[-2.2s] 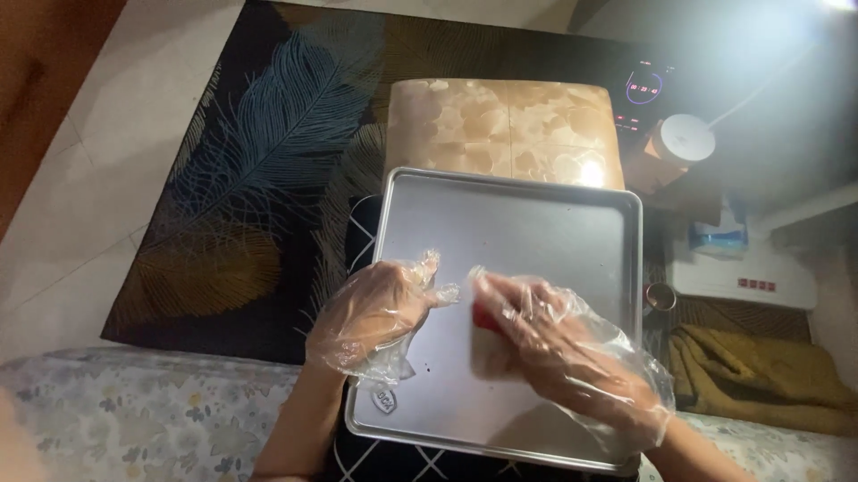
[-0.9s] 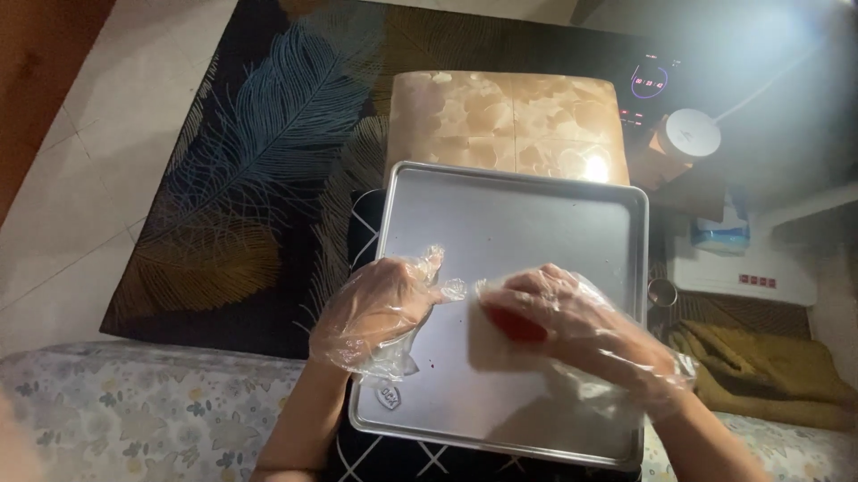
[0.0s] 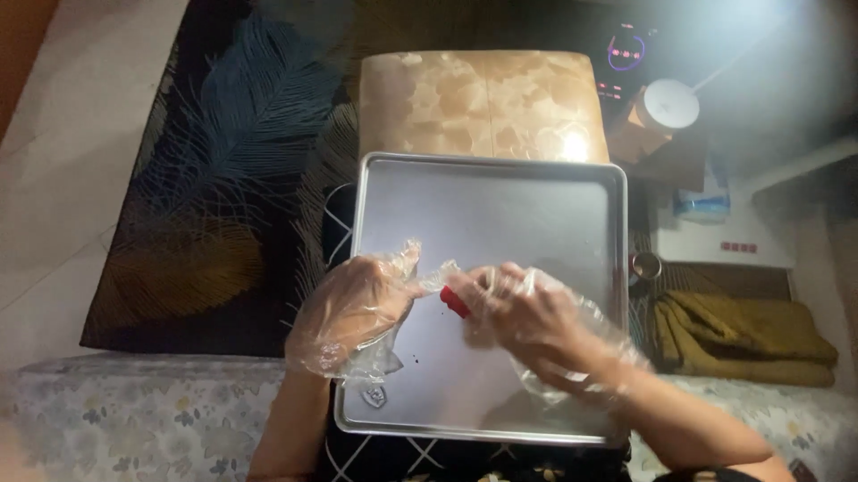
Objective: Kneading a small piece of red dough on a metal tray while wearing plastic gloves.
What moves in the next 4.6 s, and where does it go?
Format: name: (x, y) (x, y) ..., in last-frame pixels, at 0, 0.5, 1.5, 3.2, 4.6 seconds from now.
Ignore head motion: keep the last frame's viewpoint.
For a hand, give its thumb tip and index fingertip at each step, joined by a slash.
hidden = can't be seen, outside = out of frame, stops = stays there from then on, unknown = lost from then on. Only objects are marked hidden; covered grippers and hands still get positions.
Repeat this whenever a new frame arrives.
left hand: (417, 297)/(400, 304) (419, 288)/(416, 290) (523, 363)/(530, 341) (475, 361)/(481, 315) (479, 308)/(505, 292)
right hand: (484, 317)/(467, 289) (474, 332)/(472, 284) (558, 290)/(542, 287) (562, 280)/(553, 281) (571, 273)/(544, 293)

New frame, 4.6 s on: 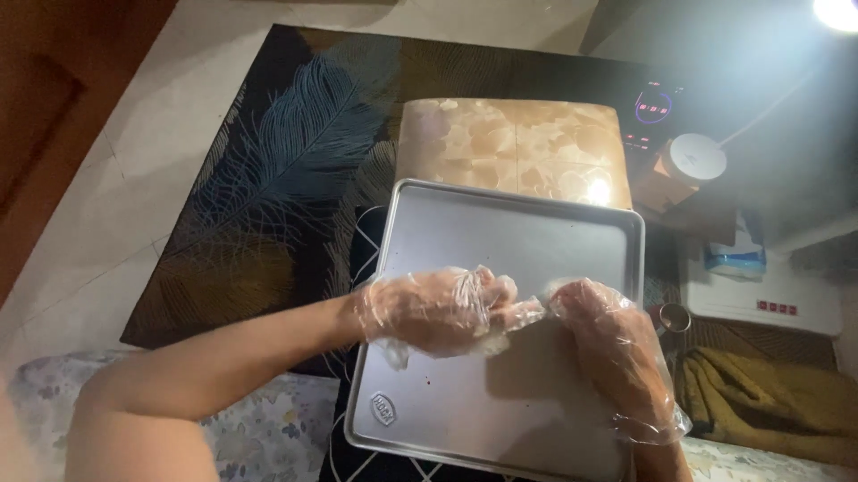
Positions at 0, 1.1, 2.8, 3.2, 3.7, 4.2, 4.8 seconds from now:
left hand: (492, 325)/(517, 312) (520, 304)/(530, 298) (464, 338)/(497, 318) (496, 340)/(528, 310) (539, 311)/(550, 297) (519, 329)/(536, 316) (533, 311)/(552, 311)
right hand: (580, 295)/(555, 315) (561, 297)/(562, 296) (565, 285)/(546, 301) (565, 286)/(550, 298) (572, 283)/(553, 310) (568, 284)/(551, 300) (574, 286)/(562, 309)

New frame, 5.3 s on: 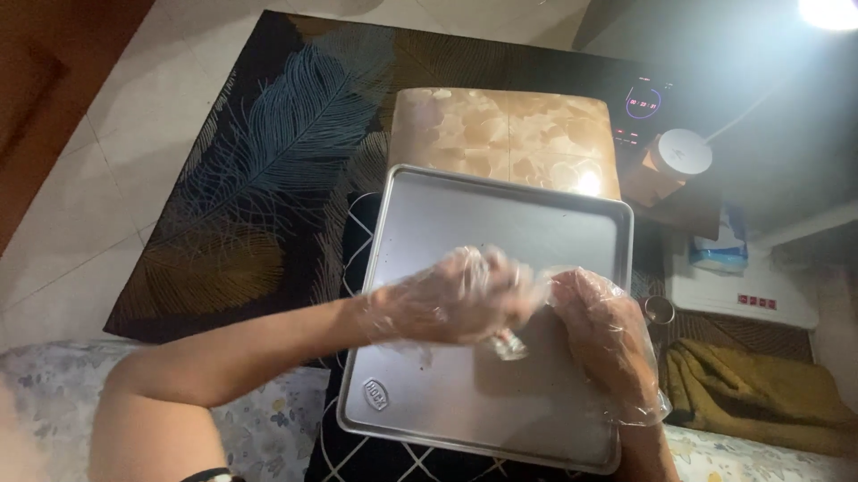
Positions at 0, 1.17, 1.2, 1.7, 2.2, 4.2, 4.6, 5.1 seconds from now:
small piece of red dough: hidden (477, 299) (477, 305) (490, 305) (502, 306) hidden hidden hidden
left hand: (520, 355)/(537, 283) (500, 328)/(515, 321) (501, 326)/(513, 318) (521, 295)/(542, 295) (508, 341)/(502, 293) (515, 319)/(511, 321) (500, 305)/(517, 292) (519, 299)/(523, 305)
right hand: (564, 282)/(556, 305) (560, 281)/(550, 300) (558, 282)/(548, 299) (560, 277)/(554, 302) (561, 277)/(544, 284) (558, 277)/(544, 301) (557, 277)/(541, 288) (555, 281)/(546, 301)

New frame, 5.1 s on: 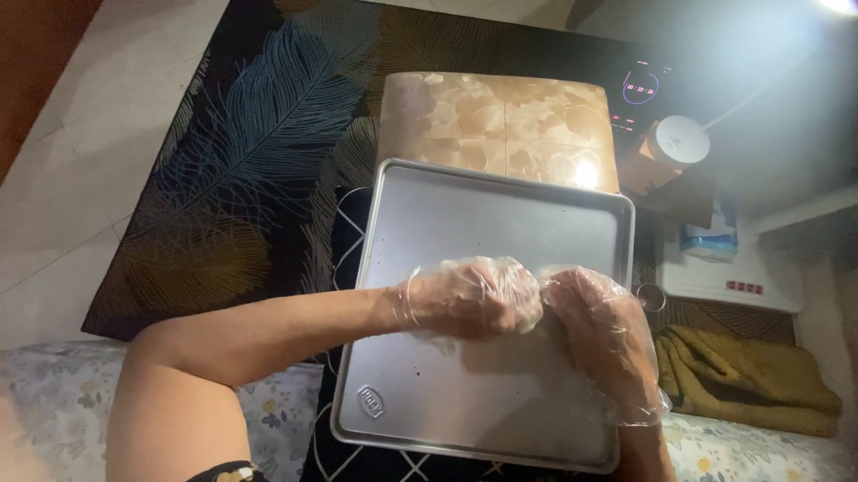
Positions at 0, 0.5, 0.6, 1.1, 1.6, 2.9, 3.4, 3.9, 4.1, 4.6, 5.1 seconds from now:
small piece of red dough: hidden (496, 283) (490, 283) (488, 280) (450, 291) hidden (495, 304) (467, 290) (491, 307) (471, 322) (466, 312)
left hand: (521, 300)/(525, 306) (496, 314)/(497, 244) (473, 300)/(472, 269) (432, 279)/(441, 277) (435, 263)/(451, 236) (449, 271)/(449, 241) (443, 268)/(446, 238) (451, 271)/(455, 239) (449, 273)/(454, 241) (447, 265)/(454, 241) (455, 263)/(459, 237)
right hand: (560, 283)/(550, 302) (548, 300)/(528, 279) (537, 308)/(519, 257) (473, 287)/(501, 295) (448, 337)/(446, 277) (459, 304)/(465, 296) (463, 364)/(477, 287) (440, 301)/(452, 301) (468, 328)/(477, 309) (475, 315)/(477, 330) (449, 372)/(430, 316)

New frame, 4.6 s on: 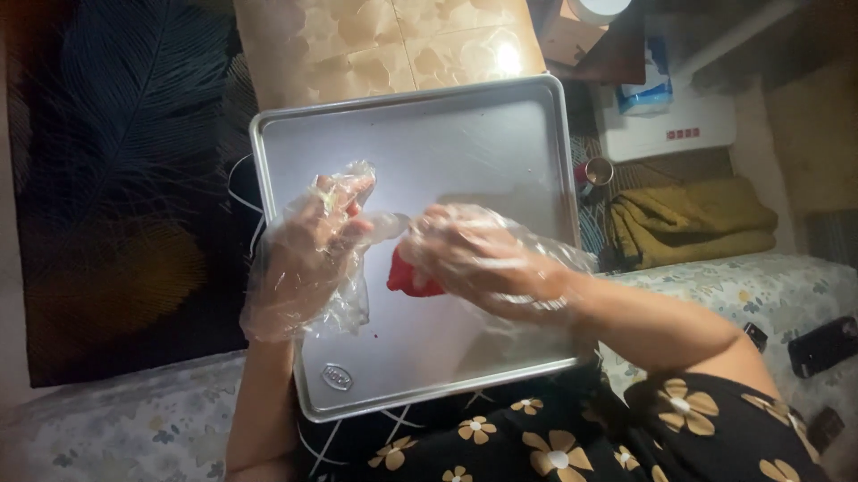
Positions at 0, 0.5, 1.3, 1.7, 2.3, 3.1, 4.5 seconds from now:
small piece of red dough: (414, 272) (404, 267) (405, 276) (412, 283) (436, 262) (414, 263) hidden
right hand: (416, 265)/(424, 278) (404, 333)/(364, 285) (406, 307)/(366, 232) (418, 306)/(387, 259) (430, 244)/(426, 229) (412, 287)/(380, 232) (383, 293)/(397, 274)

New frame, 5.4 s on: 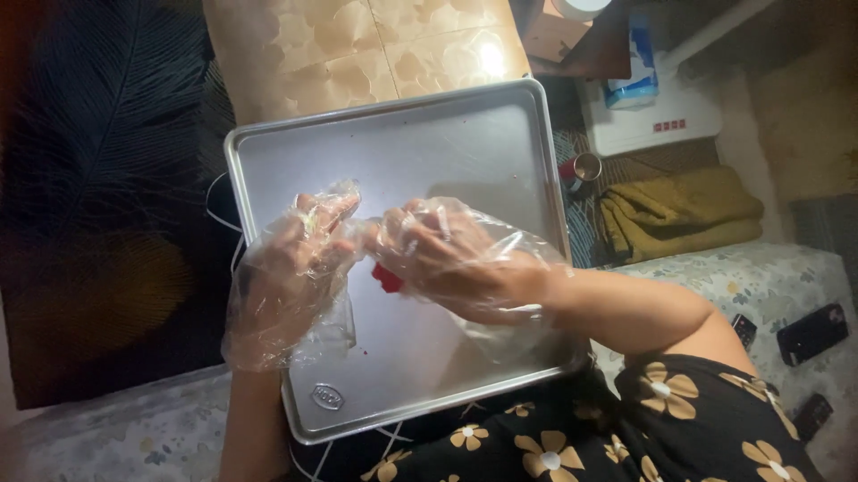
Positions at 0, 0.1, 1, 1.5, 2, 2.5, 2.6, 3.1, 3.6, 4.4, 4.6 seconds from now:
small piece of red dough: (389, 277) (381, 268) (395, 267) (405, 266) (420, 282) (406, 256) (392, 264) (457, 267) (452, 250) (444, 224) hidden
left hand: (349, 243)/(352, 204) (350, 239)/(353, 206) (342, 235)/(352, 201) (345, 242)/(348, 209) (343, 237)/(354, 209) (346, 232)/(350, 195) (349, 230)/(349, 196) (458, 301)/(475, 244) (460, 264)/(443, 264) (454, 266)/(454, 261) (470, 257)/(446, 253)
right hand: (397, 270)/(342, 230) (391, 259)/(339, 228) (418, 289)/(377, 238) (405, 272)/(342, 233) (415, 298)/(411, 271) (411, 276)/(402, 262) (393, 250)/(403, 248) (565, 268)/(508, 217) (480, 210)/(454, 209) (488, 217)/(460, 204) (481, 225)/(451, 207)

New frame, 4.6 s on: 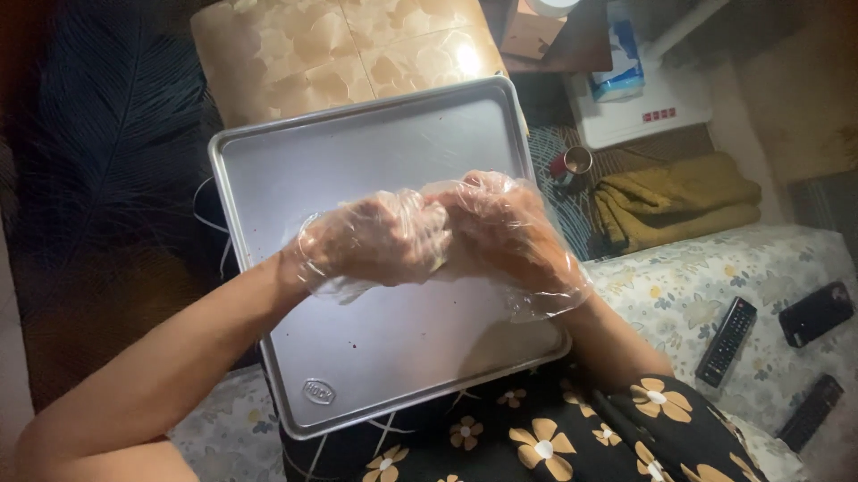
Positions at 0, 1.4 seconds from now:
left hand: (446, 253)/(424, 251) (431, 290)/(395, 286)

